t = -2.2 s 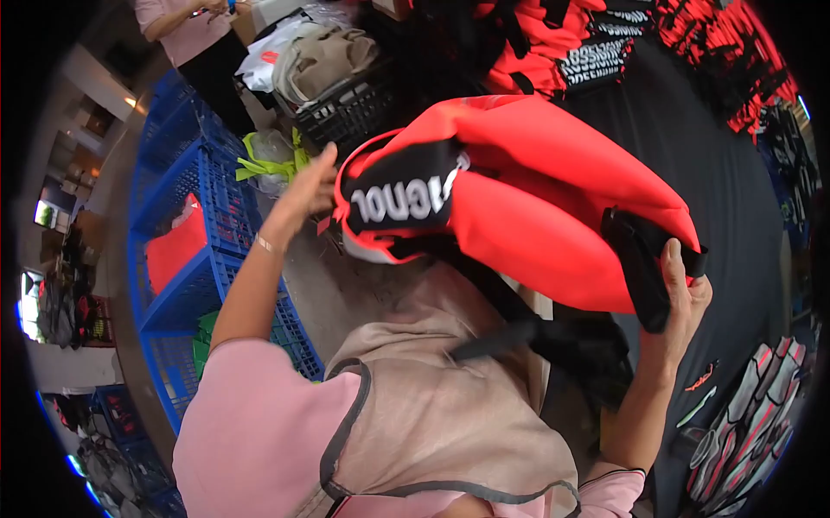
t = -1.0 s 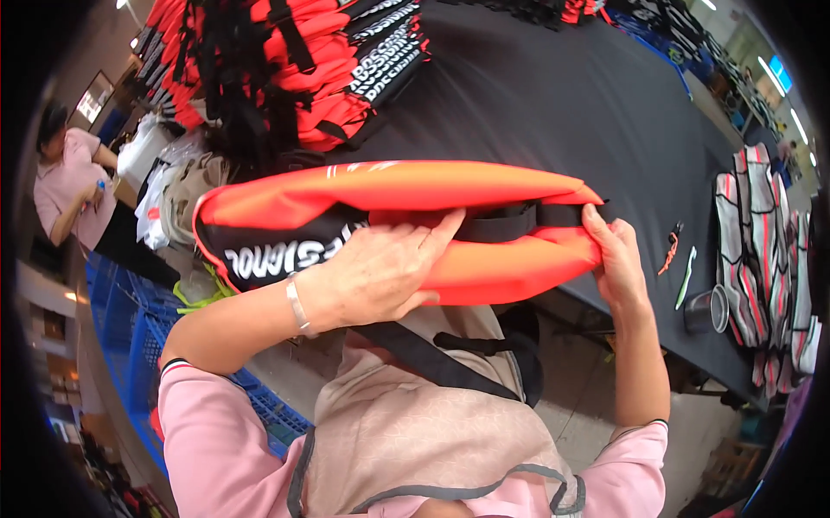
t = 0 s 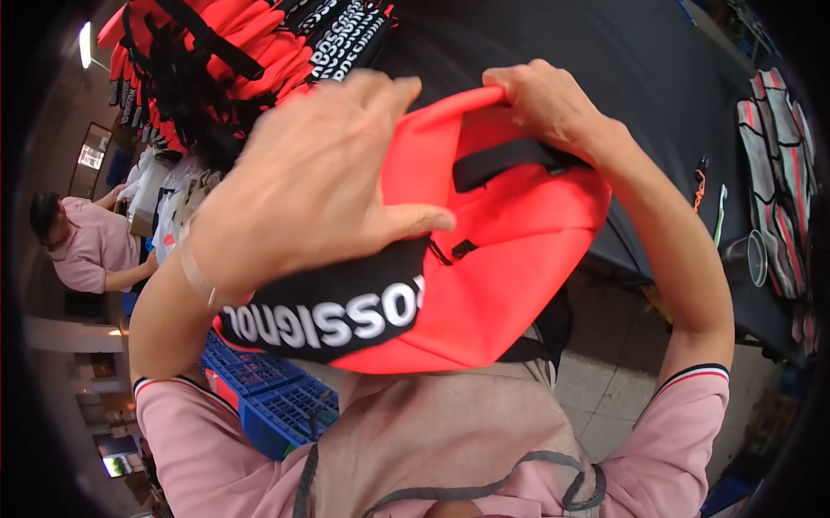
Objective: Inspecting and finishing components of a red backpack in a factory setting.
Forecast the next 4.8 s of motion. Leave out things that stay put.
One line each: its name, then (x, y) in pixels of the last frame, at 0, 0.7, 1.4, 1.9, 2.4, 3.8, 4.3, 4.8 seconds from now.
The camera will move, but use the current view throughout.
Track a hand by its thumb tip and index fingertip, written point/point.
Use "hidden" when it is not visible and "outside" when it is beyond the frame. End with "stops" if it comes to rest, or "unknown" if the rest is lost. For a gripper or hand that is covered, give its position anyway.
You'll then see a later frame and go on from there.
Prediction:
red Rossignol backpack: (434, 246) (427, 260) (425, 239) (392, 240) (436, 254) (408, 269) (410, 250) (355, 233)
left hand: (436, 201)/(402, 94) (411, 193)/(425, 171) (375, 165)/(367, 157) (489, 220)/(504, 112) (556, 210)/(542, 215) (434, 149)/(400, 143) (256, 148)/(262, 156) (208, 97)/outside
right hand: (490, 112)/(501, 103) (463, 252)/(465, 250) (495, 270)/(525, 302) (620, 151)/(606, 220) (620, 225)/(616, 265) (504, 282)/(532, 278) (526, 297)/(564, 275) (465, 272)/(486, 257)

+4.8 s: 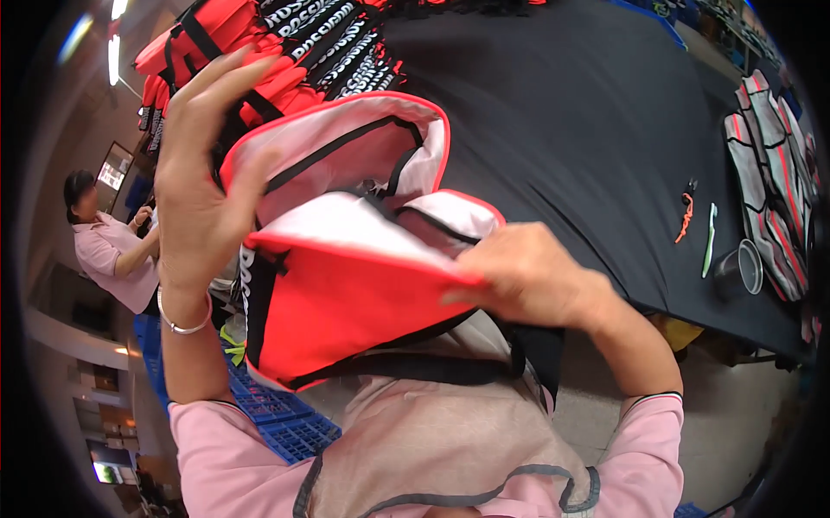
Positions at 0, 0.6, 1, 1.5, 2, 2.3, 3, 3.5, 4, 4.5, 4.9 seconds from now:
red Rossignol backpack: (363, 259) (326, 285) (339, 294) (348, 310) (359, 311) (361, 320) (358, 319) (392, 334) (399, 328) (350, 310) (251, 287)
left hand: (255, 139)/(269, 64) (292, 134)/(298, 126) (373, 162)/(368, 156) (318, 143)/(332, 127) (320, 179)/(343, 139) (300, 191)/(314, 167) (337, 258)/(326, 207) (411, 211)/(404, 224) (389, 205)/(398, 208) (229, 287)/(254, 251) unknown
right hand: (454, 294)/(472, 281) (467, 412)/(489, 398) (371, 211)/(398, 187) (383, 196)/(380, 169) (406, 167)/(420, 165) (398, 180)/(403, 169) (391, 193)/(393, 164) (440, 221)/(444, 190) (409, 218)/(419, 186) (405, 165)/(403, 128) (281, 78)/(283, 47)

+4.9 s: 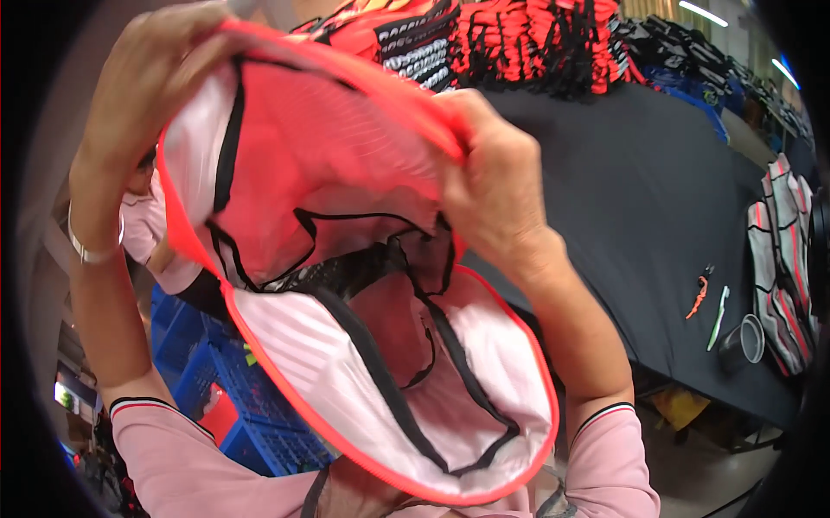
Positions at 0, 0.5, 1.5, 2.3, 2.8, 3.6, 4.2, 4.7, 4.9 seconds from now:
red Rossignol backpack: (363, 265) (571, 306) (490, 216) (483, 239) (474, 253) (464, 251) (448, 253) (453, 251) (456, 250)
left hand: (210, 33)/(224, 20) (519, 294)/(540, 186) (418, 96)/(408, 77) (454, 102)/(453, 90) (450, 192)/(451, 178) (485, 206)/(473, 183) (476, 204)/(445, 175) (476, 235)/(480, 212) (474, 235)/(484, 217)
right hand: (426, 135)/(432, 115) (604, 113)/(607, 118) (617, 139)/(591, 82) (488, 113)/(498, 103) (526, 156)/(527, 156) (537, 158)/(544, 165) (520, 215)/(520, 217) (519, 226)/(514, 206) (512, 232)/(514, 213)

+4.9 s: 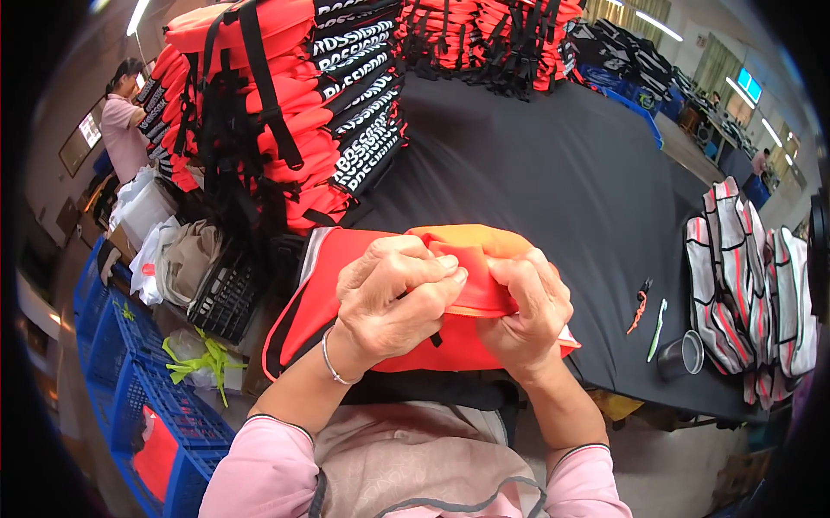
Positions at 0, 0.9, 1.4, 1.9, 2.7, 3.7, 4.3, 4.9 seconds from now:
red Rossignol backpack: (415, 308) (417, 322) (456, 313) (467, 317) (465, 324) (505, 236) (495, 265) (493, 273)
left hand: (436, 287)/(456, 276) (496, 306)/(494, 238) (511, 336)/(522, 289) (499, 364)/(511, 320) (512, 381)/(516, 318) (428, 78)/(498, 126) (413, 383)/(428, 326) (413, 440)/(445, 426)
right hand: (480, 281)/(489, 266) (517, 263)/(533, 261) (565, 310)/(547, 290) (585, 310)/(552, 289) (584, 326)/(548, 304) (658, 109)/(632, 87) (597, 198)/(595, 185) (617, 194)/(598, 168)

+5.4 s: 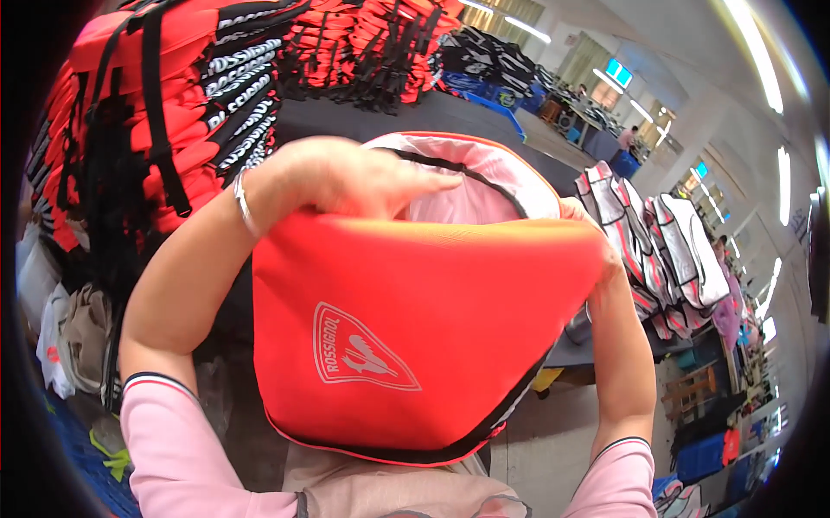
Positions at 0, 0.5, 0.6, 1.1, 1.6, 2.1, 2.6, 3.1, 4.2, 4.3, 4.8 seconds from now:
red Rossignol backpack: (421, 304) (481, 308) (493, 305) (455, 309) (464, 320) (441, 320) (445, 312) (462, 312) (391, 322) (394, 318) (393, 314)
left hand: (416, 235)/(461, 181) (537, 218)/(542, 213) (551, 216)/(549, 210) (507, 224)/(487, 215) (511, 288)/(489, 276) (467, 276)/(470, 259) (475, 269)/(486, 254) (478, 262)/(482, 261) (405, 296)/(404, 291) (407, 302)/(402, 294) (401, 304)/(413, 296)
right hand: (537, 230)/(523, 225) (523, 236)/(512, 248) (544, 248)/(528, 258) (521, 281)/(525, 252) (511, 305)/(510, 278) (478, 304)/(491, 291) (521, 289)/(525, 293) (509, 314)/(507, 324) (432, 224)/(425, 253) (435, 230)/(435, 253) (437, 231)/(441, 253)

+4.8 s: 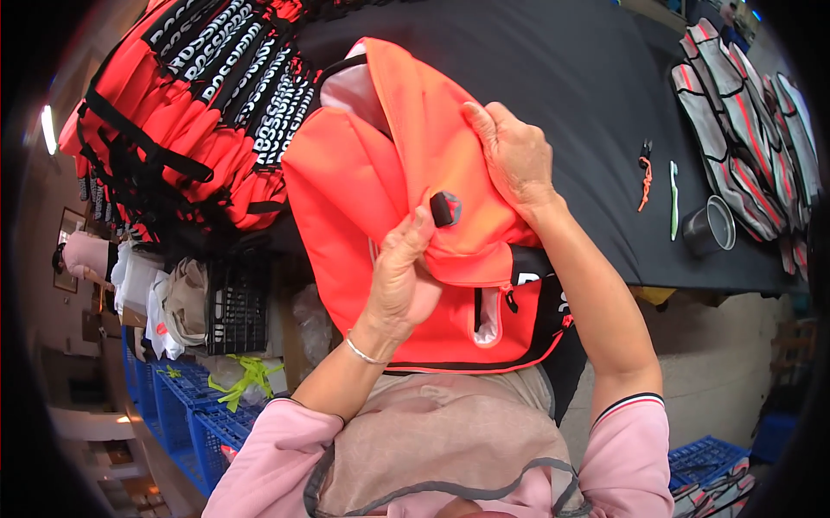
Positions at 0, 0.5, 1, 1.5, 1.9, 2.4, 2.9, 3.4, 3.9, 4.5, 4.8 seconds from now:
red Rossignol backpack: (421, 220) (429, 220) (421, 219) (430, 208) (432, 213) (498, 214) (469, 222) (469, 208) (485, 216) (506, 259) (511, 255)
left hand: (419, 209)/(439, 196) (415, 188)/(423, 177) (422, 204)/(440, 191) (482, 180)/(501, 159) (444, 161)/(478, 167) (428, 103)/(461, 90) (418, 139)/(416, 114) (429, 56)/(378, 43) (405, 69)/(384, 44) (416, 126)/(419, 108) (432, 138)/(464, 87)
right hand: (466, 107)/(490, 133) (485, 107)/(506, 138) (488, 108)/(498, 141) (478, 188)/(536, 183) (589, 190)/(623, 229) (719, 132)/(720, 117) (486, 114)/(500, 53) (474, 58)/(493, 36) (504, 82)/(518, 92) (382, 24)/(434, 51) (379, 22)/(461, 38)

